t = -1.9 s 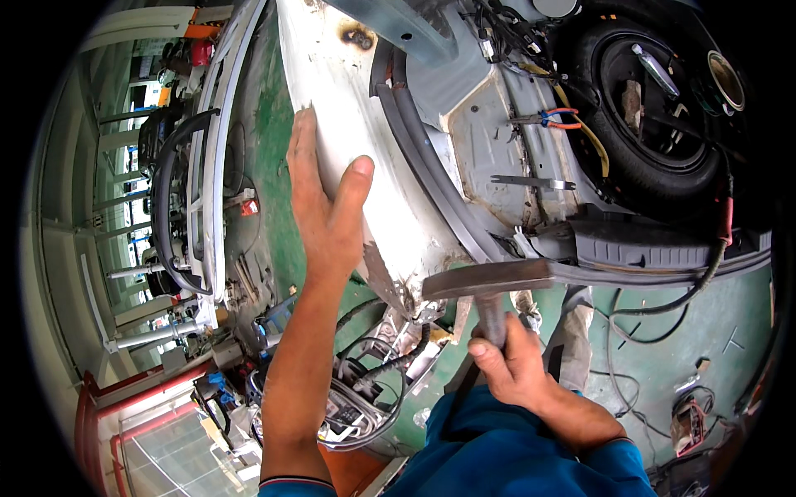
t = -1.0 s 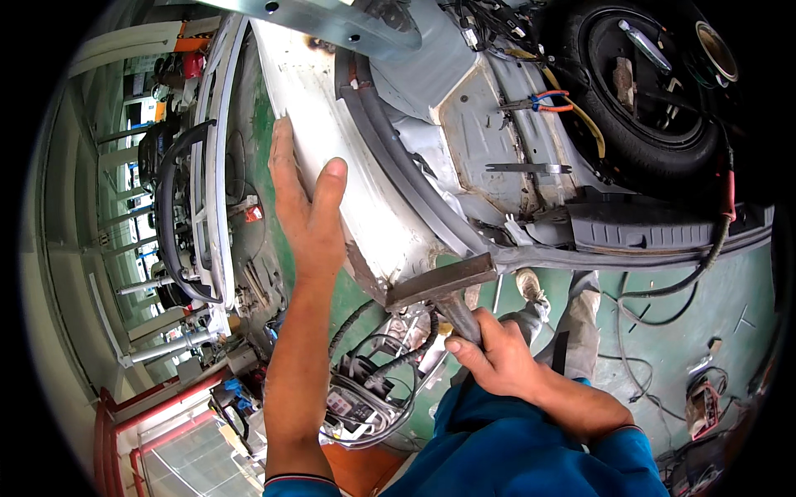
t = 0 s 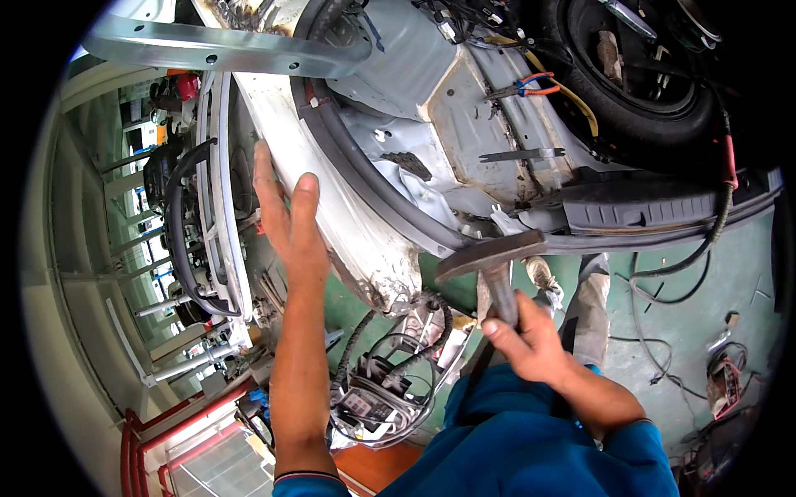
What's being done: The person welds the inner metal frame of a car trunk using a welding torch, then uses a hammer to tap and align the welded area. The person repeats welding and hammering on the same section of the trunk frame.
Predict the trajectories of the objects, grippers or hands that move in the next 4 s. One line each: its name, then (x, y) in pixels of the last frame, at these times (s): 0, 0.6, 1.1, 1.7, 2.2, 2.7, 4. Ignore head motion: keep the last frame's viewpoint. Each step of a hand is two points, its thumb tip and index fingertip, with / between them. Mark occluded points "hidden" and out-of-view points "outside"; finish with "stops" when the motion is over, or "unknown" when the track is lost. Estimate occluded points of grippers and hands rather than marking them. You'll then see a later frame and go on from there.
metal hammer with dark handle: (502, 296) (566, 255) (537, 131) (483, 167) stops
welding torch with red handle: (729, 144) (729, 144) (729, 144) (729, 144) (741, 143) (751, 332) (499, 333)
left hand: (307, 175)/(269, 144) (311, 176)/(267, 149) (315, 182)/(268, 151) (329, 174)/(272, 143) (329, 173)/(272, 144) (469, 416)/(388, 315) (607, 272)/(573, 307)
right hand: (483, 326)/(499, 320) (557, 263)/(570, 259) (510, 150)/(509, 147) (709, 120)/(719, 114) (728, 156)/(729, 155) (699, 398)/(718, 358) (643, 364)/(634, 323)

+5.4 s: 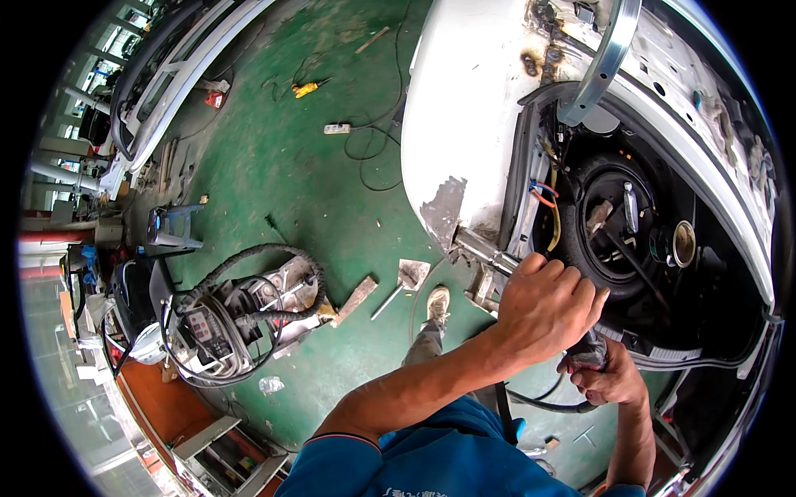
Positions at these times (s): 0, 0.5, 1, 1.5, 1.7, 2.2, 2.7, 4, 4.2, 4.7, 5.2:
right hand: (574, 383)/(570, 350) (575, 385)/(572, 358) (575, 388)/(569, 350) (571, 383)/(566, 355) (570, 380)/(565, 353) (576, 377)/(570, 359) (580, 376)/(572, 358) (575, 383)/(568, 361) (574, 385)/(568, 362) (572, 386)/(569, 365) (571, 388)/(570, 368)

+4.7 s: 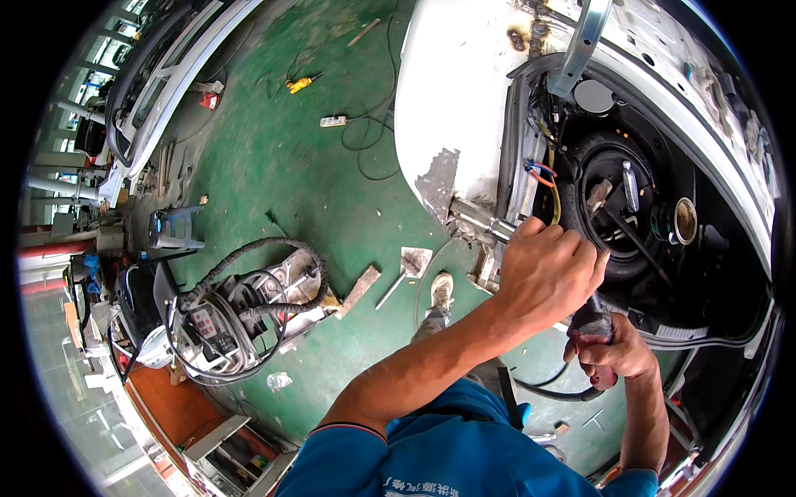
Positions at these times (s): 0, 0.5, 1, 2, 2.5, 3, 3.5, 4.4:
welding torch with red handle: (551, 266) (549, 265) (535, 289) (514, 307) (505, 321) (524, 292) (545, 270) (548, 268)
left hand: (601, 253)/(575, 269) (600, 254)/(572, 271) (594, 289)/(576, 297) (577, 320)/(556, 321) (564, 328)/(543, 333) (580, 292)/(563, 301) (598, 261)/(576, 274) (602, 256)/(577, 274)
right hand: (580, 361)/(575, 340) (579, 363)/(577, 342) (566, 377)/(566, 340) (537, 396)/(550, 351) (527, 394)/(541, 354) (543, 371)/(551, 334) (575, 357)/(569, 327) (580, 358)/(576, 320)

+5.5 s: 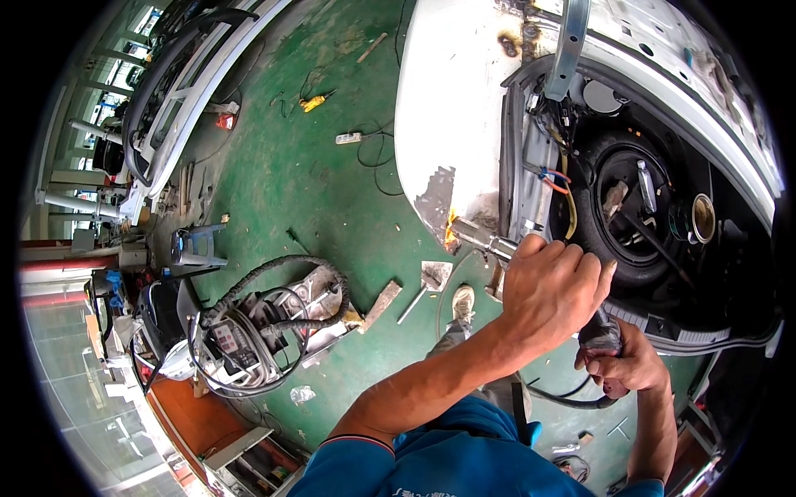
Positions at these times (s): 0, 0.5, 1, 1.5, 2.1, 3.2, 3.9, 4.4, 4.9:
welding torch with red handle: (552, 280) (553, 279) (555, 280) (552, 278) (552, 278) (540, 295) (544, 282) stops
left hand: (607, 266)/(580, 283) (607, 266)/(580, 283) (609, 268)/(582, 285) (607, 266)/(582, 280) (606, 262)/(578, 280) (598, 289)/(575, 301) (600, 269)/(577, 283) stops
right hand: (589, 372)/(586, 342) (589, 373)/(588, 343) (590, 372)/(586, 339) (589, 372)/(586, 340) (589, 369)/(587, 342) (572, 375)/(576, 332) (582, 360)/(581, 325) stops

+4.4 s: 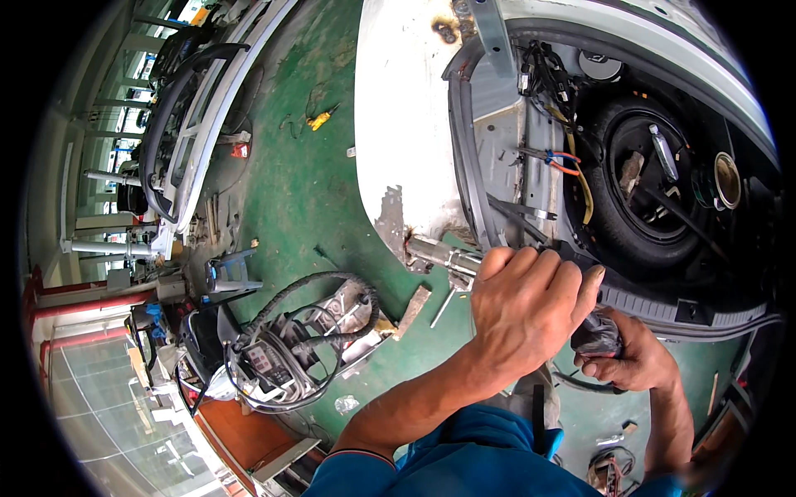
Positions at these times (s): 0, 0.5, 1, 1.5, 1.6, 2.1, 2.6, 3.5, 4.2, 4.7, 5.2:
welding torch with red handle: (532, 292) (532, 292) (537, 320) (526, 307) (525, 302) (523, 292) (527, 293) (536, 301) (523, 347) (520, 350) (511, 350)
left hand: (591, 272)/(561, 293) (594, 271)/(563, 293) (607, 334)/(589, 318) (598, 309)/(575, 303) (596, 302)/(573, 296) (592, 289)/(568, 290) (591, 284)/(568, 286) (610, 310)/(589, 297) (590, 366)/(581, 345) (580, 362)/(575, 343) (581, 361)/(564, 354)
right hand: (584, 375)/(588, 331) (587, 377)/(587, 328) (584, 398)/(590, 355) (579, 388)/(583, 343) (580, 383)/(584, 339) (584, 377)/(587, 333) (586, 377)/(590, 330) (589, 386)/(592, 335) (569, 414)/(581, 374) (562, 411)/(575, 375) (550, 422)/(565, 376)

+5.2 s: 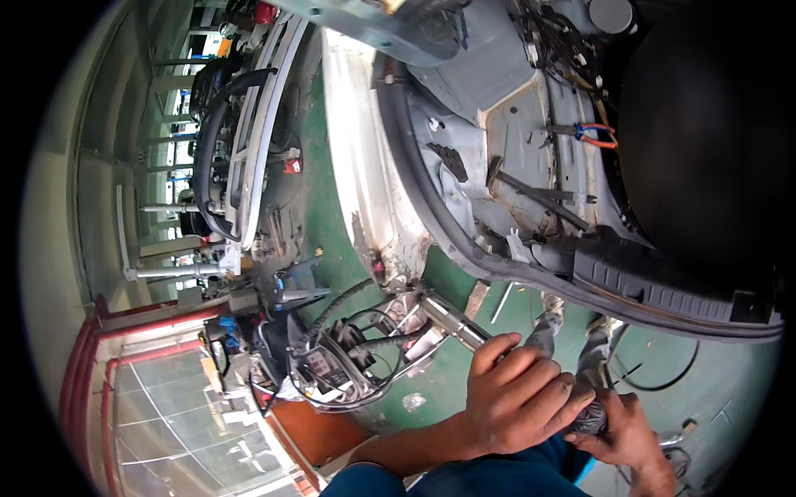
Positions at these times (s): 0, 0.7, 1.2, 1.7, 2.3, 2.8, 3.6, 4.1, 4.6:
welding torch with red handle: (516, 368) (505, 349) (516, 345) (527, 333) (518, 333) (516, 334) (515, 334) (513, 334) (520, 333)
left hand: (585, 392)/(563, 383) (564, 372)/(529, 376) (568, 361)/(533, 373) (579, 353)/(543, 368) (571, 355)/(536, 365) stops
right hand: (562, 447)/(587, 396) (541, 438)/(572, 395) (553, 433)/(579, 387) (570, 424)/(583, 391) (560, 426)/(576, 393) (561, 428)/(577, 395) (556, 429)/(575, 390) (555, 426)/(574, 387) (563, 426)/(577, 390)

